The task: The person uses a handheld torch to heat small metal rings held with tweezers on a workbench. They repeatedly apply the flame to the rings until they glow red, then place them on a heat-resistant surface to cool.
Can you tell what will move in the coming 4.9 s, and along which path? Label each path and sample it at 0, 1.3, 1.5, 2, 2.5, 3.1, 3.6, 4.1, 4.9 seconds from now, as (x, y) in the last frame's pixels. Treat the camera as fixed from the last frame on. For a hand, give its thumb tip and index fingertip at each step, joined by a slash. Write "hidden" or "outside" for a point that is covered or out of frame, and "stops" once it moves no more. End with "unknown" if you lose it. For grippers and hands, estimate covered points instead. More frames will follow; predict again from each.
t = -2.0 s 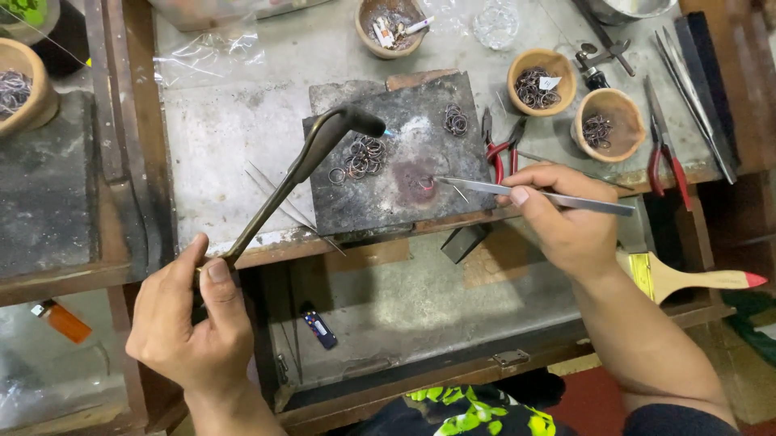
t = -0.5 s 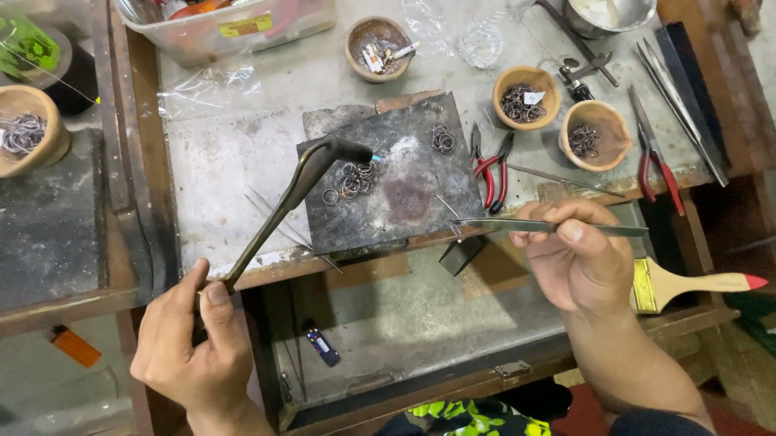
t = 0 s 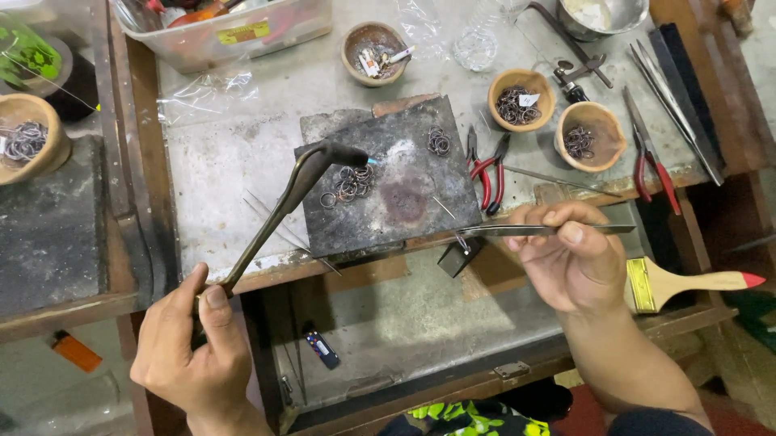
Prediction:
handheld gas torch: (279, 213) (260, 211) (243, 208) (218, 206) (215, 208) (219, 208) (226, 208) stops
flat steel tweezers: (546, 229) (537, 185) (534, 211) (461, 194) (440, 179) (444, 175) (444, 222) (476, 215) (486, 179)
small metal ring: hidden hidden hidden hidden hidden hidden (378, 164) (381, 179) (386, 193)
left hand: (207, 287)/(201, 271) (196, 289)/(189, 272) (181, 291)/(176, 273) (166, 296)/(158, 277) (161, 296)/(156, 278) (168, 294)/(161, 277) stops
right hand: (561, 232)/(549, 227) (529, 180)/(522, 167) (519, 208)/(518, 198) (444, 193)/(443, 181) (425, 177)/(419, 166) (428, 174)/(424, 162) (432, 226)/(432, 221) (462, 221)/(467, 202) (481, 177)/(474, 173)

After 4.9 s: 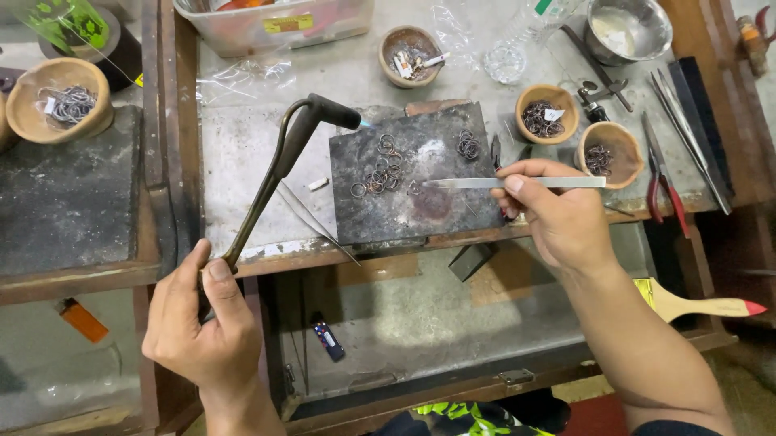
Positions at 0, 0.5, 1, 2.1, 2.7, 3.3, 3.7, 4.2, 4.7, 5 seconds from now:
handheld gas torch: (269, 185) (271, 185) (272, 185) (358, 218) (349, 216) (350, 224) (356, 227) (351, 238) (352, 240) (355, 243)
flat steel tweezers: (514, 183) (502, 198) (502, 202) (530, 258) (519, 235) (529, 245) (526, 249) stops
small metal ring: (415, 188) (406, 180) (411, 163) (443, 204) stops
left hand: (210, 260)/(201, 244) (212, 260)/(204, 244) (214, 260)/(206, 244) (283, 258)/(278, 246) (271, 260)/(266, 248) (266, 268)/(263, 254) (271, 271)/(267, 255) (273, 298)/(263, 280) (278, 298)/(268, 280) (283, 297)/(272, 280)
right hand: (509, 180)/(502, 176) (498, 199)/(490, 188) (496, 208)/(490, 191) (514, 264)/(518, 252) (516, 241)/(514, 224) (518, 253)/(522, 243) (510, 255)/(517, 245) stops

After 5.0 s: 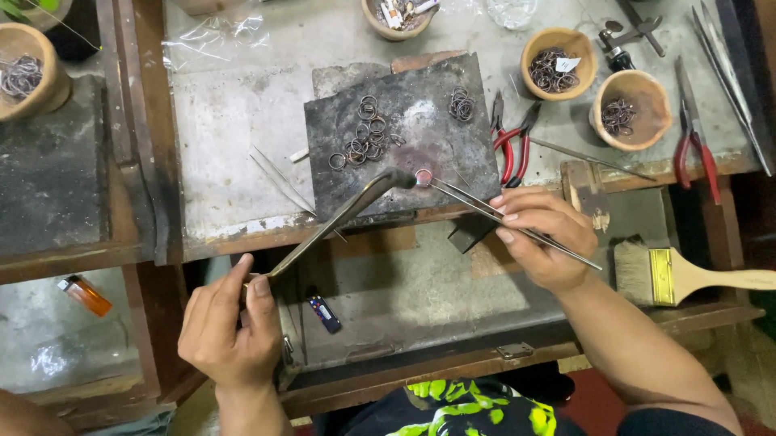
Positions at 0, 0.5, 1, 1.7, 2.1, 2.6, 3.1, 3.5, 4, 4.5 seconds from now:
handheld gas torch: (335, 219) (338, 219) (339, 223) (320, 213) (324, 216) (317, 208) stops
left hand: (257, 279)/(246, 260) (258, 276)/(252, 259) (257, 278)/(249, 259) (227, 259)/(212, 244) (232, 259)/(219, 239) (224, 258)/(212, 236) (232, 253)/(216, 238) (228, 258)/(218, 236) (224, 255)/(215, 235) (231, 253)/(217, 243)

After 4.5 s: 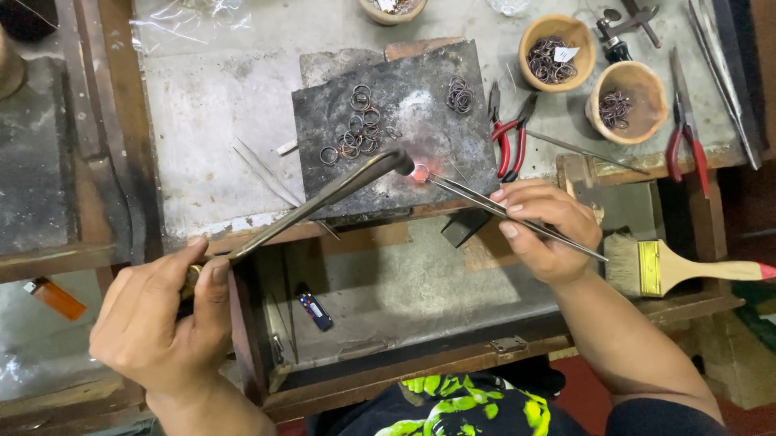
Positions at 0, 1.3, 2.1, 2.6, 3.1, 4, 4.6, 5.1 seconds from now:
handheld gas torch: (308, 206) (294, 203) (292, 187) (312, 202) (290, 185) (271, 181) (271, 195) (260, 194)
flat steel tweezers: (518, 218) (518, 218) (518, 217) (518, 217) (518, 218) (549, 218) (555, 202) (531, 215)
short thin solder wire: hidden hidden hidden hidden hidden (463, 173) (463, 173) (443, 186)
left hand: (216, 257)/(200, 246) (196, 262)/(189, 240) (198, 251)/(191, 232) (219, 253)/(213, 236) (189, 254)/(183, 234) (180, 250)/(173, 236) (179, 261)/(172, 239) (170, 264)/(163, 239)
right hand: (502, 222)/(510, 212) (501, 222)/(507, 211) (501, 221)/(507, 212) (502, 221)/(507, 210) (501, 221)/(507, 212) (527, 217)/(535, 206) (541, 197)/(543, 190) (512, 214)/(517, 202)

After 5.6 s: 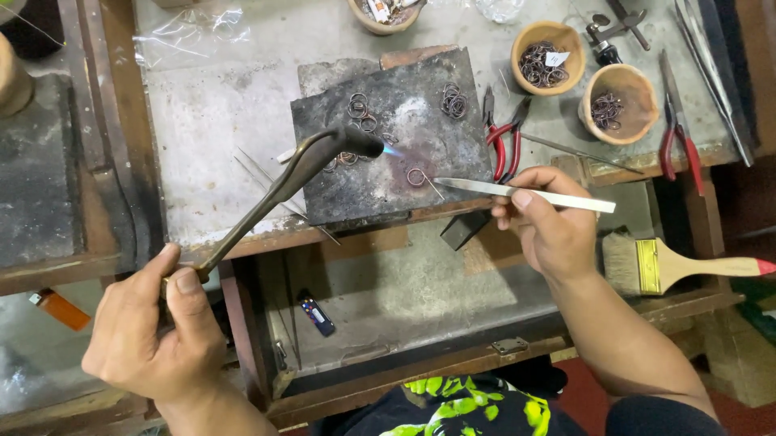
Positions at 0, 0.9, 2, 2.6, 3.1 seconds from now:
handheld gas torch: (266, 203) (310, 218) (312, 219) (317, 219) (322, 217)
left hand: (179, 272)/(171, 248) (217, 268)/(208, 248) (218, 267)/(209, 246) (226, 264)/(217, 243) (232, 262)/(224, 242)

